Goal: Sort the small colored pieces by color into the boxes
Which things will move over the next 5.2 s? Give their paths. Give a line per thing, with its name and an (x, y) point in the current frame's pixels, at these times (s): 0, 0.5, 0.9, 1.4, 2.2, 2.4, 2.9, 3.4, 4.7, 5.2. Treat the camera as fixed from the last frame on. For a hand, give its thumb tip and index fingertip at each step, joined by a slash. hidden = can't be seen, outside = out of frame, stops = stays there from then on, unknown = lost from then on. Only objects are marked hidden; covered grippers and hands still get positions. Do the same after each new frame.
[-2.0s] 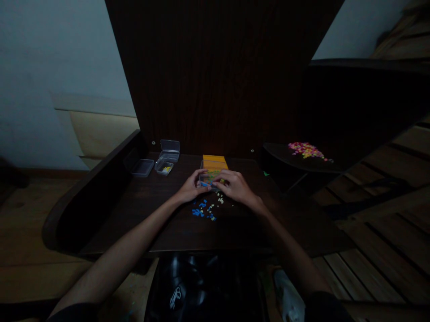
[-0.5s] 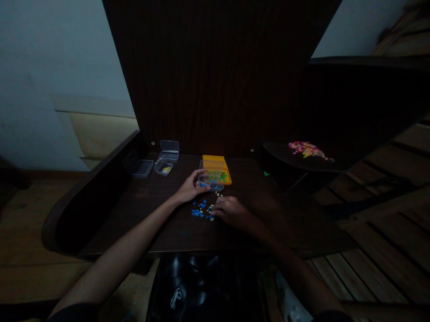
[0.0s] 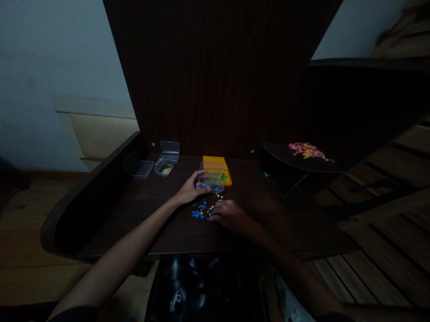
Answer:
clear plastic box with blue pieces: (211, 182) (211, 182) (211, 182) (210, 181) (211, 183) (211, 183) (211, 183) (206, 178) stops
right hand: (210, 219)/(210, 218) (212, 217)/(213, 218) (212, 215)/(212, 216) (215, 204)/(213, 206) (207, 185)/(199, 183) (207, 185)/(201, 183) (205, 183)/(201, 184) (207, 206)/(209, 205) (210, 204)/(208, 204) (211, 204)/(210, 203)

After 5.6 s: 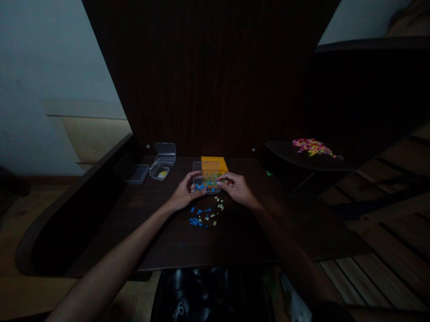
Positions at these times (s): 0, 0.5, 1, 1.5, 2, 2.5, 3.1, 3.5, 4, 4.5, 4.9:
clear plastic box with blue pieces: (206, 182) (209, 184) (205, 181) (205, 181) (210, 186) stops
small blue piece: (209, 209) (209, 209) (209, 209) (208, 208) (213, 189) hidden hidden hidden hidden hidden hidden
left hand: (206, 192)/(202, 173) (209, 195)/(205, 176) (206, 191)/(201, 174) (206, 191)/(200, 173) (210, 197)/(206, 178) (211, 199)/(207, 179) (213, 200)/(209, 180) (214, 203)/(211, 182) (214, 202)/(212, 181) (214, 201)/(211, 181) (212, 200)/(209, 179)
right hand: (217, 183)/(215, 183) (216, 186)/(211, 186) (211, 211)/(208, 209) (210, 209)/(210, 208) (214, 190)/(214, 189) (212, 195)/(213, 194) (209, 193)/(209, 192) (210, 195)/(211, 193) stops

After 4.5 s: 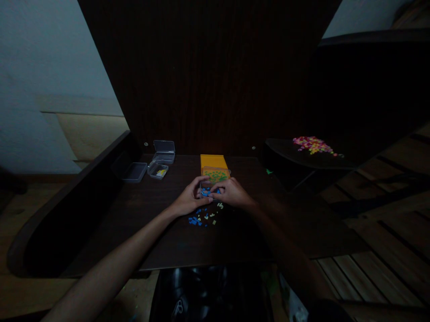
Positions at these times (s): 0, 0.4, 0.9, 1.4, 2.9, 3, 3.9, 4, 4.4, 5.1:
clear plastic box with blue pieces: (214, 186) (211, 186) (208, 182) (208, 183) (213, 186) (213, 186) (214, 187) (214, 187) (208, 182) (205, 180)
left hand: (213, 201)/(210, 179) (211, 199)/(208, 178) (208, 192)/(203, 173) (208, 193)/(203, 174) (213, 200)/(210, 179) (213, 201)/(211, 180) (214, 202)/(212, 180) (214, 202)/(212, 181) (209, 194)/(204, 175) (207, 190)/(201, 172)
right hand: (211, 195)/(210, 193) (211, 195)/(211, 194) (211, 215)/(207, 217) (211, 218)/(207, 216) (209, 192)/(203, 188) (209, 193)/(203, 189) (208, 192)/(206, 189) (208, 192)/(205, 189) (209, 197)/(206, 197) (203, 212)/(201, 209)

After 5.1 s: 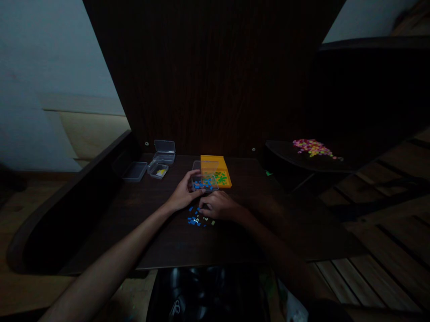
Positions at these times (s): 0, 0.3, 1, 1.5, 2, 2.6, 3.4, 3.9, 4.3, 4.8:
right hand: (202, 212)/(200, 209) (201, 212)/(197, 209) (198, 212)/(197, 210) (216, 187)/(216, 187) (218, 184)/(215, 184) (217, 188)/(213, 185) (209, 212)/(206, 210) (207, 212)/(206, 211) (213, 196)/(211, 196) (218, 186)/(216, 188)

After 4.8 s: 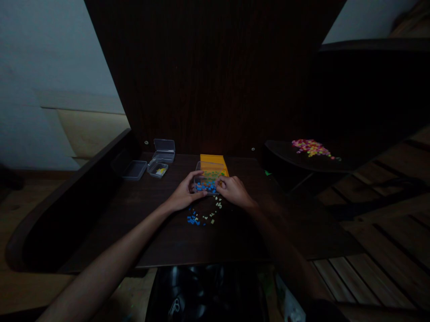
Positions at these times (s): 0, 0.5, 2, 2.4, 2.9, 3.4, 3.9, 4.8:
right hand: (218, 186)/(216, 187) (213, 189)/(210, 189) (209, 194)/(209, 194) (212, 188)/(212, 186) (210, 190)/(209, 187) (212, 189)/(206, 185) (211, 190)/(202, 186) (212, 194)/(208, 193)

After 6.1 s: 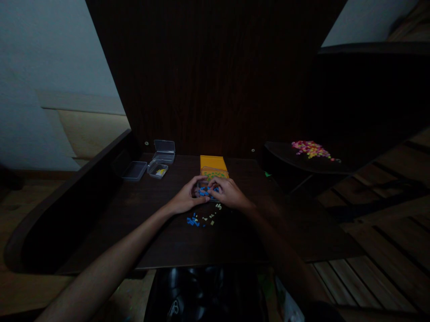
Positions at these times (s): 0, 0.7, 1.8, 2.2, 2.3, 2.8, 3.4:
right hand: (210, 191)/(207, 190) (210, 189)/(208, 188) (201, 216)/(201, 217) (197, 219)/(198, 214) (199, 215)/(199, 212) (203, 227)/(202, 227) (201, 231)/(198, 229)

